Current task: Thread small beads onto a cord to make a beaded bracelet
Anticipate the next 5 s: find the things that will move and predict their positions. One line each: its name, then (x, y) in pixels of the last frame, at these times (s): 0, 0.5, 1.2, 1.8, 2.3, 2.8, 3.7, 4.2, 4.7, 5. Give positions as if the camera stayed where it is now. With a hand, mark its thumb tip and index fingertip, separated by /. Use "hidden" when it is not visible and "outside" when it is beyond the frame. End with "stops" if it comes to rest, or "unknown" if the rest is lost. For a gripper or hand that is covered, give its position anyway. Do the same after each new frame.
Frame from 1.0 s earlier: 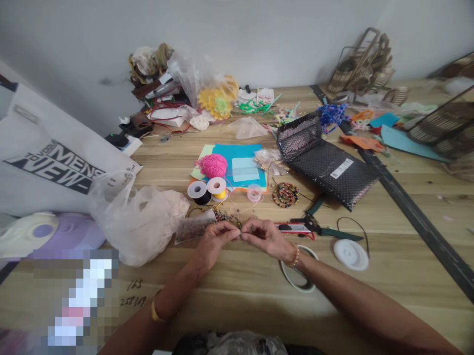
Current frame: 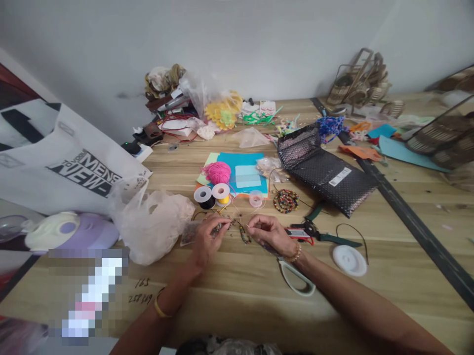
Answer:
left hand: (228, 224)/(231, 225) (232, 234)/(235, 234) (231, 234)/(234, 237) (235, 232)/(235, 234) (242, 234)/(241, 235) (243, 235)/(242, 235) (243, 237)/(243, 237) (243, 239)/(242, 237) (242, 236)/(243, 241) (244, 240)/(245, 243)
right hand: (248, 231)/(251, 233) (247, 232)/(251, 233) (248, 237)/(250, 240) (246, 237)/(248, 241) (245, 239)/(247, 244) (245, 239)/(247, 243) (244, 238)/(247, 243) (243, 239)/(245, 243) (243, 238)/(246, 243) (244, 244)/(243, 240)

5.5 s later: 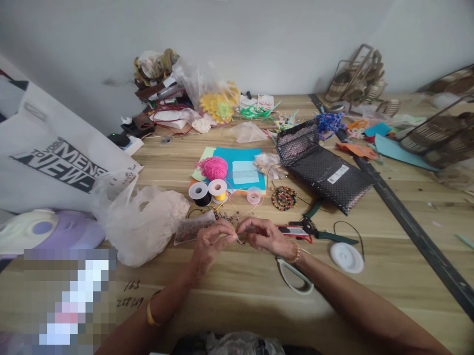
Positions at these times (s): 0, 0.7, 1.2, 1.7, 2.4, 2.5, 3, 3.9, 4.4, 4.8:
left hand: (236, 238)/(235, 241) (223, 222)/(226, 220) (220, 228)/(221, 232) (225, 228)/(226, 233) (237, 233)/(236, 229) (237, 233)/(237, 230) (239, 235)/(238, 231) stops
right hand: (245, 238)/(240, 235) (245, 235)/(248, 238) stops

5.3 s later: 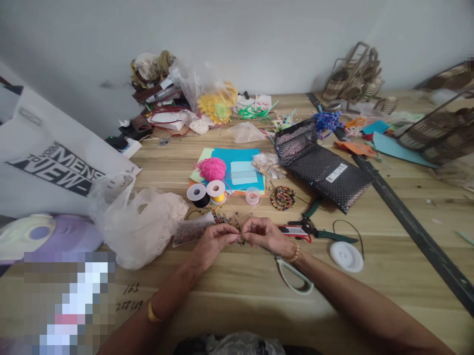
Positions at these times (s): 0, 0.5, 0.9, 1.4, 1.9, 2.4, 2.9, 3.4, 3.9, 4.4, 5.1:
right hand: (242, 237)/(245, 238) (240, 236)/(243, 238) (240, 236)/(241, 237) (242, 231)/(243, 242) (240, 237)/(242, 248) (239, 238)/(238, 237) (240, 236)/(240, 240) (241, 237)/(239, 241) (241, 237)/(240, 242) stops

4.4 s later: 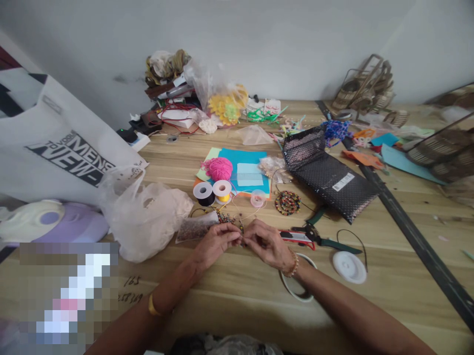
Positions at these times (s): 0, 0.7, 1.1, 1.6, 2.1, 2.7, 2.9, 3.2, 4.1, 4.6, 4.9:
left hand: (241, 236)/(240, 235) (242, 239)/(241, 237) (242, 240)/(241, 238) (241, 235)/(241, 240) (243, 237)/(243, 239) (243, 236)/(244, 239) (241, 236)/(243, 240) (240, 236)/(242, 241) (241, 234)/(243, 239) (242, 234)/(244, 238) (246, 244)/(247, 243)
right hand: (245, 240)/(244, 245) (245, 241)/(244, 245) (244, 240)/(243, 243) (243, 239)/(242, 242) (244, 239)/(244, 241) (244, 239)/(245, 240) (243, 240)/(244, 240) (244, 241)/(244, 243) (247, 239)/(247, 241) (247, 236)/(248, 240) (253, 230)/(255, 234)

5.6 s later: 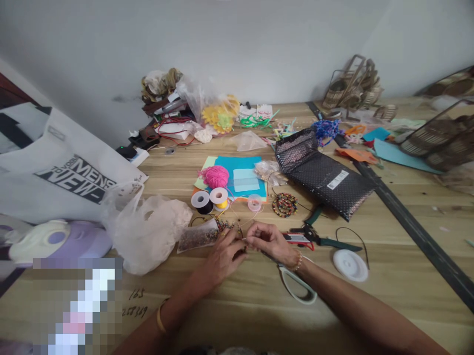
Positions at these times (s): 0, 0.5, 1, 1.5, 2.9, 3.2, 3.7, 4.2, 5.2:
left hand: (245, 254)/(249, 249) (230, 238)/(237, 239) (224, 234)/(229, 235) (222, 234)/(227, 235) (240, 241)/(240, 241) (241, 241)/(240, 242) (242, 243)/(240, 243) (241, 240)/(241, 245) (242, 244)/(242, 248)
right hand: (247, 240)/(250, 242) (245, 237)/(250, 241) (245, 236)/(250, 240) (246, 236)/(249, 241) (246, 245)/(249, 251) (247, 246)/(248, 251) (245, 245)/(247, 251) (243, 245)/(244, 250) (242, 249)/(241, 243)

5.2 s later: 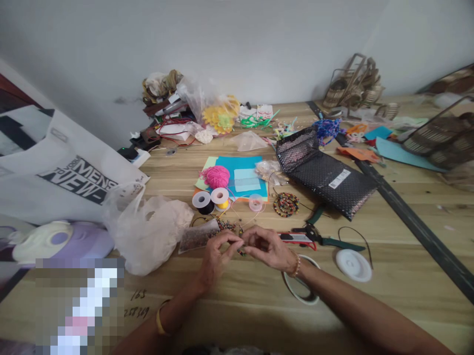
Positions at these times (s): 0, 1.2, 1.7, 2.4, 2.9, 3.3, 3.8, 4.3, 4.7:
left hand: (243, 244)/(244, 248) (240, 242)/(240, 247) (223, 228)/(226, 227) (229, 233)/(232, 235) (240, 238)/(239, 240) (241, 237)/(239, 238) (242, 238)/(241, 240) stops
right hand: (243, 249)/(243, 243) (245, 244)/(247, 248) (247, 239)/(249, 242) (246, 238)/(249, 241) (247, 241)/(249, 244) stops

